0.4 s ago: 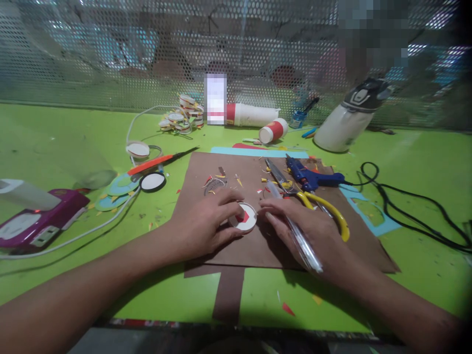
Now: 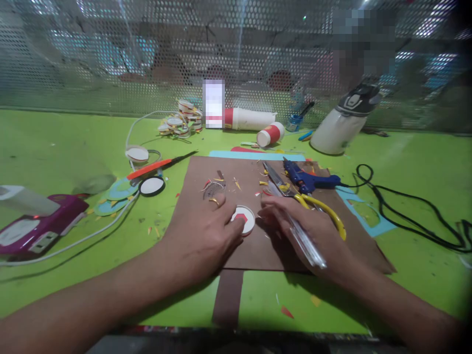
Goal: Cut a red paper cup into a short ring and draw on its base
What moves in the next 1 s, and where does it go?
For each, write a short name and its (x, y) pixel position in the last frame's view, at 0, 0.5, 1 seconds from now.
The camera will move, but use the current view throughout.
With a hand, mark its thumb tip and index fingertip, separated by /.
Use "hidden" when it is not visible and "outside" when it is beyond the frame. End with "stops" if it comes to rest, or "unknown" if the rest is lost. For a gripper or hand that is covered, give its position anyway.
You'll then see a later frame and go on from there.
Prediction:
clear silver pen: (299, 229) (309, 184) (280, 194)
left hand: (241, 233)/(237, 229) (230, 242)/(243, 226) (231, 242)/(242, 223)
right hand: (276, 217)/(262, 203) (265, 191)/(262, 197) (256, 201)/(254, 212)

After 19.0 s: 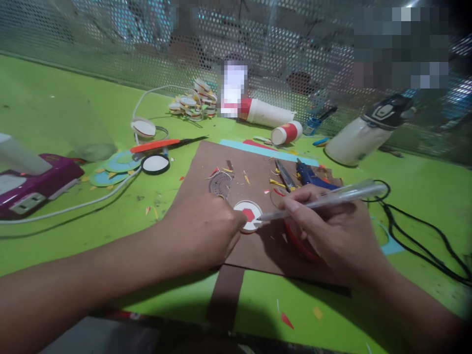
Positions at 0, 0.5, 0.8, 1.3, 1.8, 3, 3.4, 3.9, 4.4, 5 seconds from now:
clear silver pen: (319, 204) (317, 213) (316, 226) (301, 274) (281, 282) (273, 280) (277, 279) (293, 288) (311, 248) (305, 239)
left hand: (236, 226)/(231, 234) (235, 220)/(243, 227) (236, 216)/(246, 222) (238, 221)/(241, 226) (235, 222)/(234, 229) (232, 221)/(237, 229) (234, 222)/(235, 229) (238, 221)/(237, 230) (238, 222)/(242, 228) (237, 220)/(242, 230)
right hand: (282, 200)/(284, 212) (279, 209)/(279, 216) (275, 221)/(272, 229) (263, 247)/(255, 256) (254, 251)/(240, 247) (251, 253)/(239, 247) (252, 249)/(239, 243) (263, 247)/(250, 256) (273, 232)/(267, 239) (269, 228)/(264, 234)

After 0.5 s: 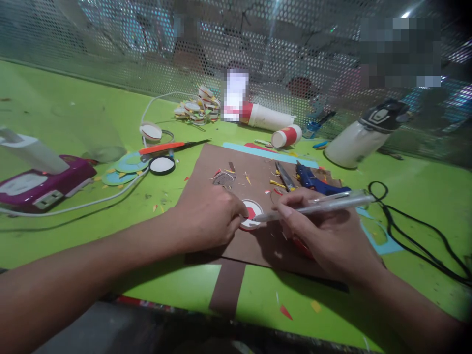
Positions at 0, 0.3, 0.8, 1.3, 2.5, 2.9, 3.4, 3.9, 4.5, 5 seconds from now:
clear silver pen: (313, 208) (312, 220) (299, 264) (280, 272) (273, 271) (276, 269) (291, 275) (307, 240) (302, 232) (302, 230)
right hand: (279, 205)/(278, 212) (275, 216)/(272, 225) (263, 241)/(256, 249) (255, 245)/(242, 241) (252, 247)/(242, 241) (254, 243)/(241, 236) (264, 240)/(252, 248) (272, 226)/(267, 234) (269, 223)/(265, 228) (266, 222)/(265, 228)

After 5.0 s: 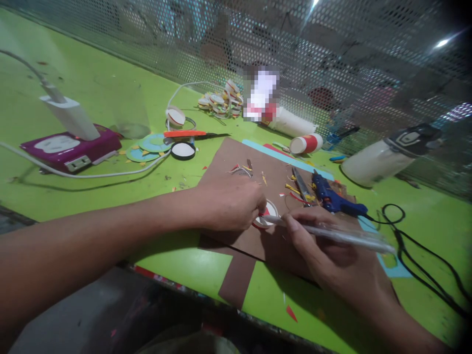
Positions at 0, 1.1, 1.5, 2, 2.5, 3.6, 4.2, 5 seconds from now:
clear silver pen: (327, 234) (327, 232) (330, 231) (334, 230) (359, 226) (302, 176) (306, 177) (292, 181)
left hand: (254, 212)/(257, 223) (256, 212)/(256, 223) (257, 212)/(255, 221) (256, 212)/(253, 221) (257, 215)/(249, 223) (255, 240)/(263, 225) (256, 239)/(259, 229) (255, 239)/(250, 245)
right hand: (287, 221)/(285, 227) (288, 221)/(284, 226) (291, 219)/(287, 224) (294, 218)/(292, 226) (308, 215)/(304, 216) (279, 185)/(279, 199) (280, 185)/(279, 201) (270, 189)/(268, 202)

